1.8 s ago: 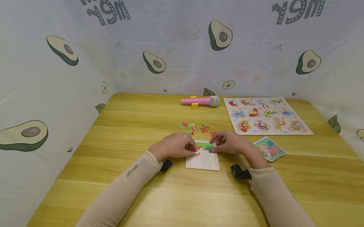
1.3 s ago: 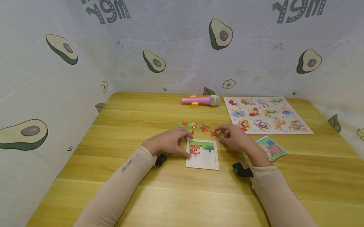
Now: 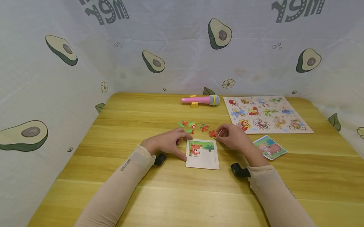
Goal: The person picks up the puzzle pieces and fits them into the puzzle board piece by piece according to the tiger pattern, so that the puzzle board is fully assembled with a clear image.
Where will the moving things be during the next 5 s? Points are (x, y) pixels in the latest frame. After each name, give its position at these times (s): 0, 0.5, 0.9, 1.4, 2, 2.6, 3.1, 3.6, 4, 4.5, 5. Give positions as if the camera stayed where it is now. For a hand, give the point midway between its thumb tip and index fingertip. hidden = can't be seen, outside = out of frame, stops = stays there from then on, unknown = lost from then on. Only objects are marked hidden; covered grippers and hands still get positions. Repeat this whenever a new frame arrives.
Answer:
orange center puzzle piece: (213, 134) (215, 130) (212, 133) (209, 151) (203, 155) stops
right hand: (223, 136) (225, 132) (223, 130) (216, 144) (208, 149) (209, 149) (209, 152) stops

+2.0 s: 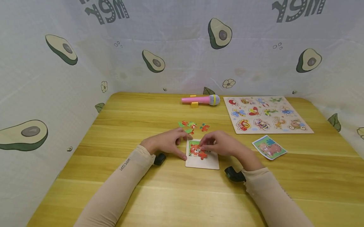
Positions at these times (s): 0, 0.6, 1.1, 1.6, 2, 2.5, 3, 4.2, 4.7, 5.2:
right hand: (208, 149) (209, 149) (209, 152) (208, 153) (208, 154) (207, 152) (207, 153) (215, 140) (209, 128) (210, 130)

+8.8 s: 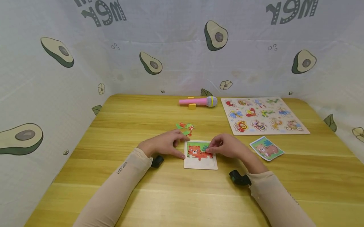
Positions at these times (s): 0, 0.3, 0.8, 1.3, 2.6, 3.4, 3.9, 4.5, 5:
left hand: (195, 150) (195, 150) (195, 150) (194, 150) (195, 149) (193, 144) (196, 129) (198, 127) (195, 126)

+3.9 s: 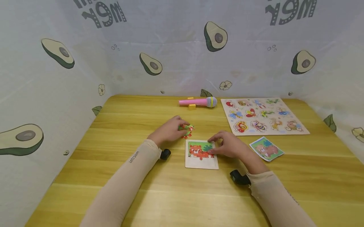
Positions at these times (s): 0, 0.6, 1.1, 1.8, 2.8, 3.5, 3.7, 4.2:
green, white and orange corner puzzle piece: (189, 127) (190, 127) (188, 126) (184, 128) (193, 160) stops
left hand: (195, 129) (198, 127) (194, 127) (192, 131) (200, 163) stops

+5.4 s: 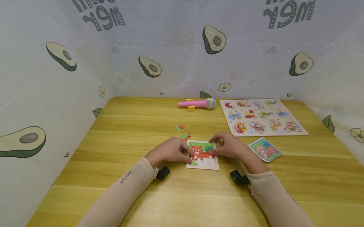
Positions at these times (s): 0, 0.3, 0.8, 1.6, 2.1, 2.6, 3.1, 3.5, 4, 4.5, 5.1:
green edge puzzle piece with orange tabs: (186, 136) (186, 136) (186, 136) (181, 139) (180, 138) (179, 141) (179, 142) (183, 142) (197, 151) (203, 160) (203, 162)
left hand: (199, 161) (194, 147) (193, 137) (188, 140) (186, 139) (187, 142) (186, 144) (191, 145) (203, 155) (209, 165) (210, 165)

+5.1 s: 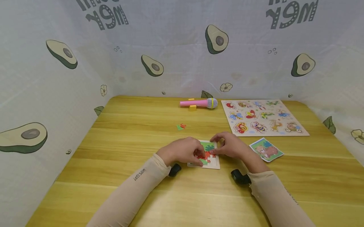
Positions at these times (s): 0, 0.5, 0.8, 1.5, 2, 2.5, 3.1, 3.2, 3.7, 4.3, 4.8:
green corner puzzle piece with orange patch: (181, 127) (181, 127) (181, 127) (181, 127) (181, 127) (181, 127) (182, 127) (182, 128) (180, 129) (193, 136) (206, 159)
left hand: (210, 164) (211, 164) (211, 164) (210, 165) (210, 158) (194, 135) (189, 128) (189, 128) (186, 130) (200, 137) (211, 161)

